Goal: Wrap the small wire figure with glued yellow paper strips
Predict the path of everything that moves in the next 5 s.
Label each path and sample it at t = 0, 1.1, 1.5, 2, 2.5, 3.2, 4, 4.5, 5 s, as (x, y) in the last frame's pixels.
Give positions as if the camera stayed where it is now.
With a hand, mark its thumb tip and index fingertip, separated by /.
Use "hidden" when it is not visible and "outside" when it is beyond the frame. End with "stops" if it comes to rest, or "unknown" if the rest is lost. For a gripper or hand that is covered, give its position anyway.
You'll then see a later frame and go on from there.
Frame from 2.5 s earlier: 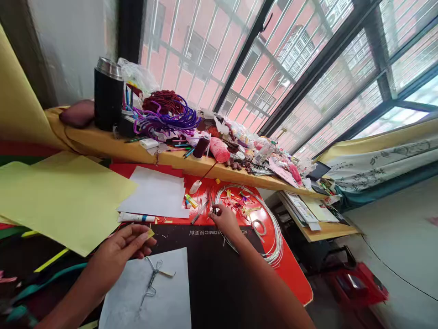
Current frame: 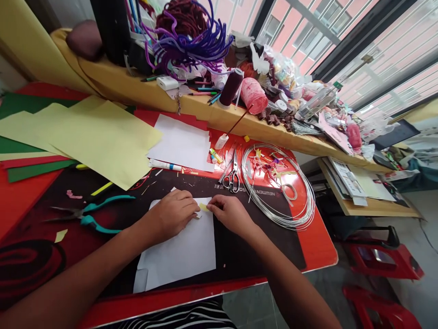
small yellow paper strip: (204, 207) (176, 203) (175, 204) (196, 198) (196, 206) stops
left hand: (196, 211)/(199, 214) (171, 182)/(178, 182) (172, 183)/(178, 182) (181, 192)/(186, 192) (187, 205)/(191, 206) (191, 210)/(195, 213) (189, 210)/(194, 214) (190, 210)/(197, 216) (190, 210)/(197, 215)
right hand: (209, 206)/(208, 210) (182, 202)/(183, 208) (181, 204)/(182, 209) (201, 198)/(202, 204) (203, 206)/(203, 210) (206, 198)/(203, 200) (204, 202)/(199, 203) (218, 174)/(215, 177) (232, 125)/(234, 123)

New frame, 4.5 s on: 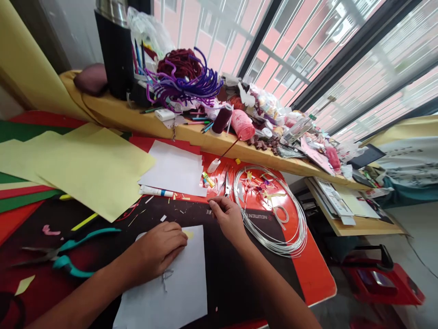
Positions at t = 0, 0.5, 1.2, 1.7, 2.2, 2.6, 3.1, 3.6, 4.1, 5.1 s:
thin red glue brush: (229, 148) (228, 145) (232, 149) (232, 151) (235, 153) (247, 156) (243, 166) (248, 188) (253, 197) (248, 201)
small white glue bottle: (214, 165) (214, 165) (214, 165) (214, 165) (209, 165) (212, 161) (200, 166) (191, 173) (186, 185) (186, 198)
left hand: (181, 242)/(188, 248) (181, 242)/(189, 247) (180, 237)/(190, 237) (183, 210)/(186, 199) (208, 170)/(210, 158) (210, 164)/(216, 160) (199, 168)/(204, 162) (194, 173)/(197, 169) (188, 184)/(194, 178) (191, 197)/(195, 190)
right hand: (210, 201)/(207, 203) (223, 152)/(226, 149) (224, 151)/(222, 157) (223, 153)/(220, 159) (226, 152)/(221, 156) (236, 152)/(230, 156) (239, 164)/(232, 167) (241, 187)/(231, 189) (247, 194)/(235, 195) (243, 196)/(233, 200)

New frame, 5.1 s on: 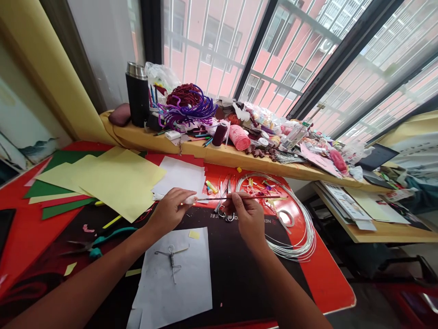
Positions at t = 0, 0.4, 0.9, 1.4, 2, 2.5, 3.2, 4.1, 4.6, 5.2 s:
thin red glue brush: (238, 197) (240, 199) (242, 200) (241, 201) (249, 199) (256, 203) (247, 220) (227, 231) (230, 229) (235, 228)
small white glue bottle: (190, 199) (190, 200) (188, 200) (189, 198) (195, 197) (212, 170) (216, 171) stops
left hand: (194, 199)/(198, 194) (193, 200)/(197, 194) (192, 201)/(194, 196) (194, 200)/(196, 195) (200, 198)/(202, 194) (214, 173)/(214, 173) (204, 196)/(205, 197) (184, 237)/(189, 239) stops
right hand: (233, 193)/(227, 198) (236, 194)/(229, 199) (242, 195)/(235, 197) (239, 198)/(231, 200) (243, 195)/(235, 197) (256, 199)/(248, 202) (256, 213)/(248, 222) (218, 226)/(213, 237) (222, 224)/(216, 236) (227, 221)/(221, 233)

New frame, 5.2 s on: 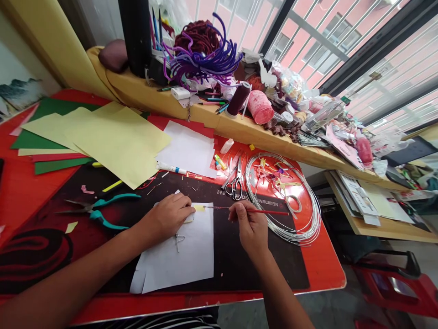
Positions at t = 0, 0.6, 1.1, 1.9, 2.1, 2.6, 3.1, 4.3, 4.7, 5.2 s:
thin red glue brush: (246, 210) (247, 210) (251, 209) (246, 209) (240, 209) (241, 207) (247, 207) (238, 206) stops
right hand: (238, 203)/(230, 213) (239, 203)/(230, 214) (244, 202)/(234, 212) (238, 202)/(229, 212) (231, 203)/(223, 213) (235, 201)/(226, 211) (238, 200)/(229, 209) (229, 201)/(222, 211) (228, 201)/(220, 211) (232, 201)/(223, 211)

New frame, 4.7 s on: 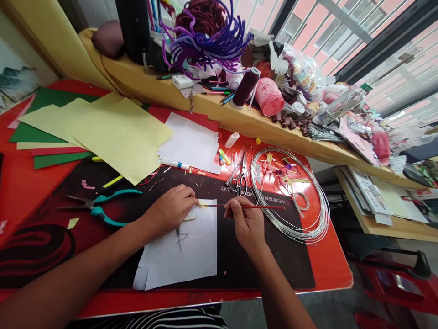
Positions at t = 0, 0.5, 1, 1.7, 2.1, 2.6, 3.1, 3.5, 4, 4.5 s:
thin red glue brush: (243, 207) (246, 207) (247, 207) (248, 207) (243, 202) (245, 202) (270, 168) (282, 122) (271, 114) (270, 111)
left hand: (192, 203)/(198, 205) (192, 200)/(197, 205) (193, 200)/(197, 204) (190, 203)/(198, 205) (185, 207)/(197, 207) (186, 207)/(198, 206) (182, 204)/(197, 206) (181, 203)/(197, 204) (186, 203)/(198, 202) (186, 202)/(198, 201)
right hand: (233, 199)/(224, 209) (237, 200)/(227, 211) (240, 199)/(230, 211) (240, 200)/(232, 211) (237, 195)/(228, 204) (239, 195)/(230, 205) (264, 158)/(252, 170) (273, 113)/(262, 126) (263, 106)/(256, 119) (263, 104)/(255, 120)

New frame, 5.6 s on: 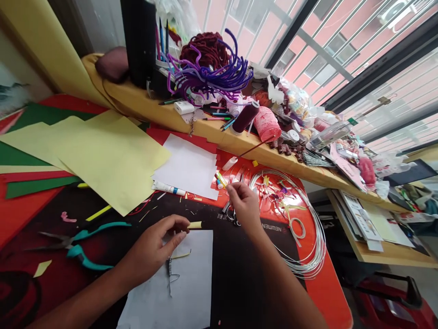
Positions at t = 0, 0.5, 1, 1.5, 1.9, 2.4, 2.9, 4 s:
small yellow paper strip: (195, 225) (194, 226) (198, 237) (199, 236) (202, 239) (208, 237) stops
small wire figure: (170, 270) (170, 270) (170, 270) (170, 270) (170, 270) (170, 276) (172, 284) (182, 265)
left hand: (184, 230)/(188, 226) (186, 233)/(188, 227) (191, 243)/(191, 238) (190, 243)/(192, 235) (179, 238)/(181, 237) (175, 255)/(169, 256) (169, 269)/(170, 267) (177, 263)/(183, 248)
right hand: (228, 186)/(227, 191) (207, 233)/(204, 227) (208, 236)/(203, 236) (207, 238)/(203, 242) (208, 241)/(206, 245) (214, 242)/(211, 245) stops

